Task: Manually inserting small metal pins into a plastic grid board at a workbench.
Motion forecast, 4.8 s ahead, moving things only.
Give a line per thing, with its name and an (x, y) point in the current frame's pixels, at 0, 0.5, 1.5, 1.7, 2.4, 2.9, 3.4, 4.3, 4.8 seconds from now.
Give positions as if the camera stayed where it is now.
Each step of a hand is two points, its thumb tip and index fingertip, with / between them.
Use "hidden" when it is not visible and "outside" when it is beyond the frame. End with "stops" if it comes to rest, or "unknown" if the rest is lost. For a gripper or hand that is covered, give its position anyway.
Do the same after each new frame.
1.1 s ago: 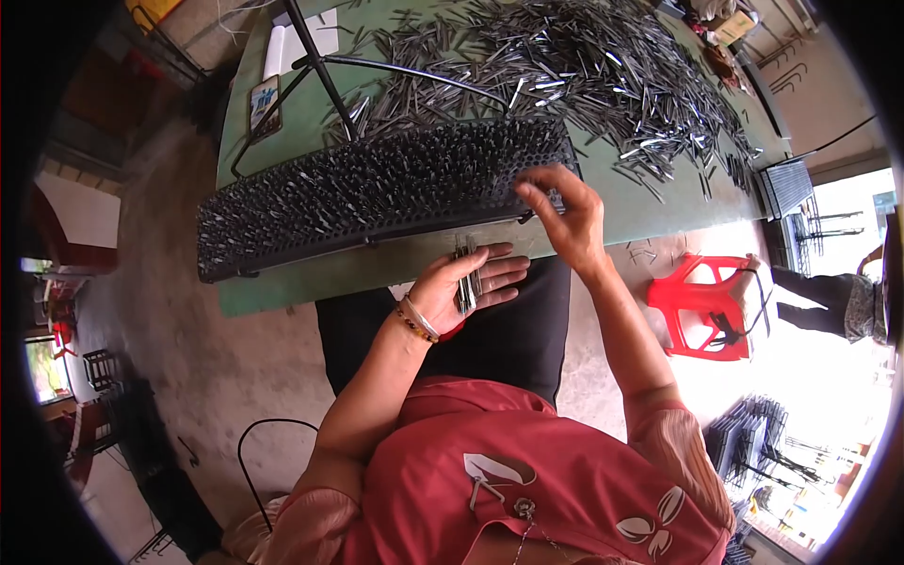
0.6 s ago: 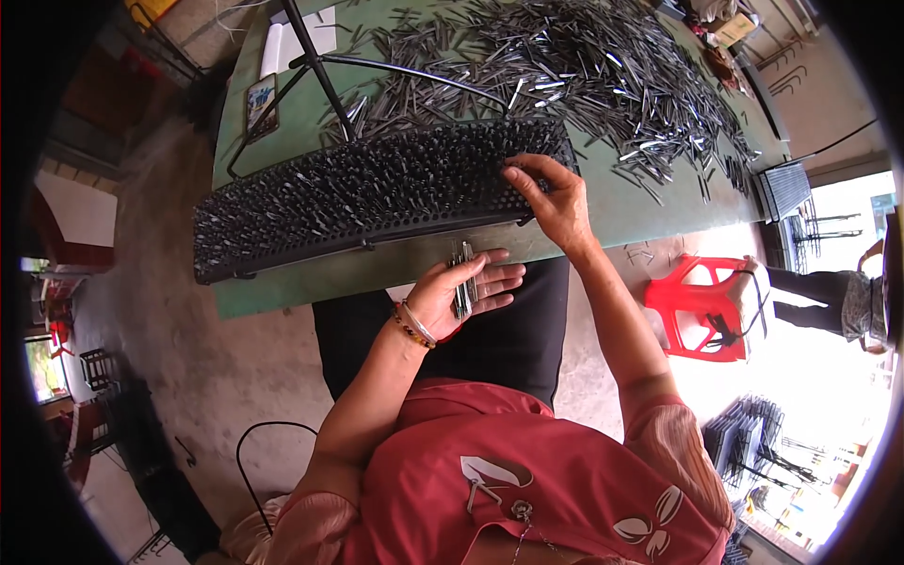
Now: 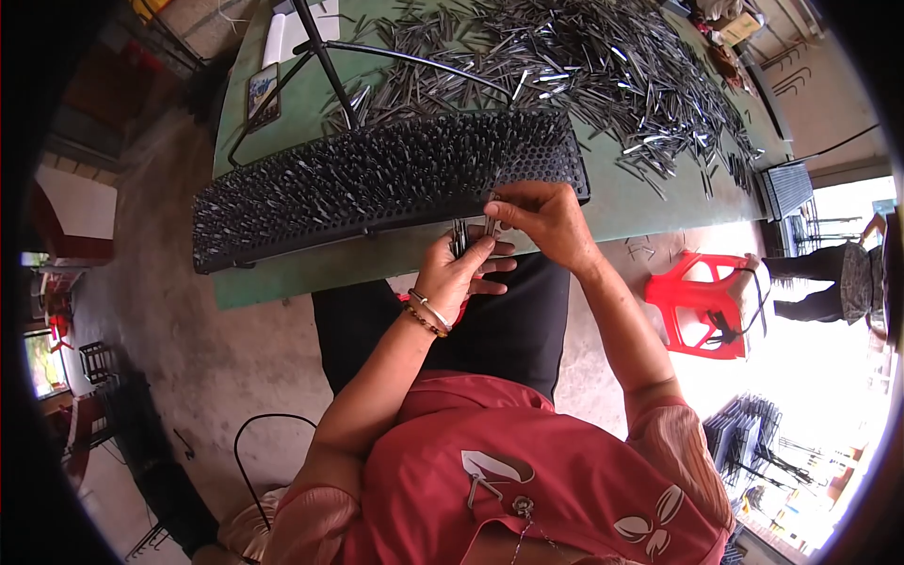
bunch of thin metal pins: (459, 242) (455, 239) (454, 241) (454, 242) (454, 244) (456, 246) (462, 252) (470, 265) (469, 268)
thin metal pin: (490, 225) (511, 200) hidden hidden hidden hidden hidden hidden hidden
right hand: (492, 209)/(493, 199) (513, 182)/(515, 173) (513, 174)/(516, 164) (512, 174)/(514, 162) (504, 184)/(502, 166) (514, 175)/(513, 164) (507, 180)/(503, 166) (531, 173)/(525, 154) (514, 197)/(512, 197)

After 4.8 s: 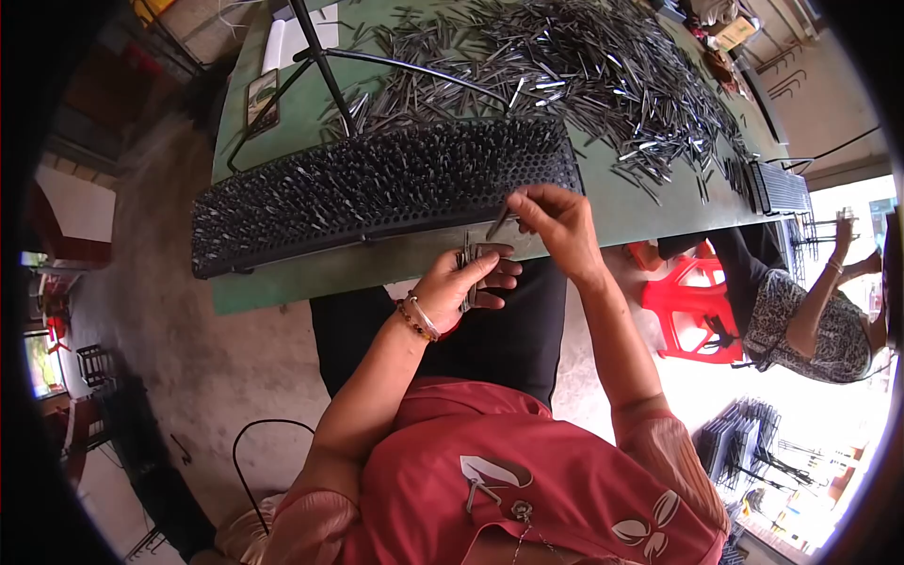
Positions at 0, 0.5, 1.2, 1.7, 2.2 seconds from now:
bunch of thin metal pins: (466, 274) (453, 267) (438, 241) (450, 254) (449, 259)
left hand: (492, 254)/(511, 255) (474, 245)/(489, 244) (478, 230)/(480, 232) (477, 243)/(479, 252) (479, 252)/(481, 262)
right hand: (511, 203)/(509, 204) (494, 178)/(496, 169) (493, 202)/(492, 198) (499, 176)/(499, 164) (482, 193)/(483, 180)

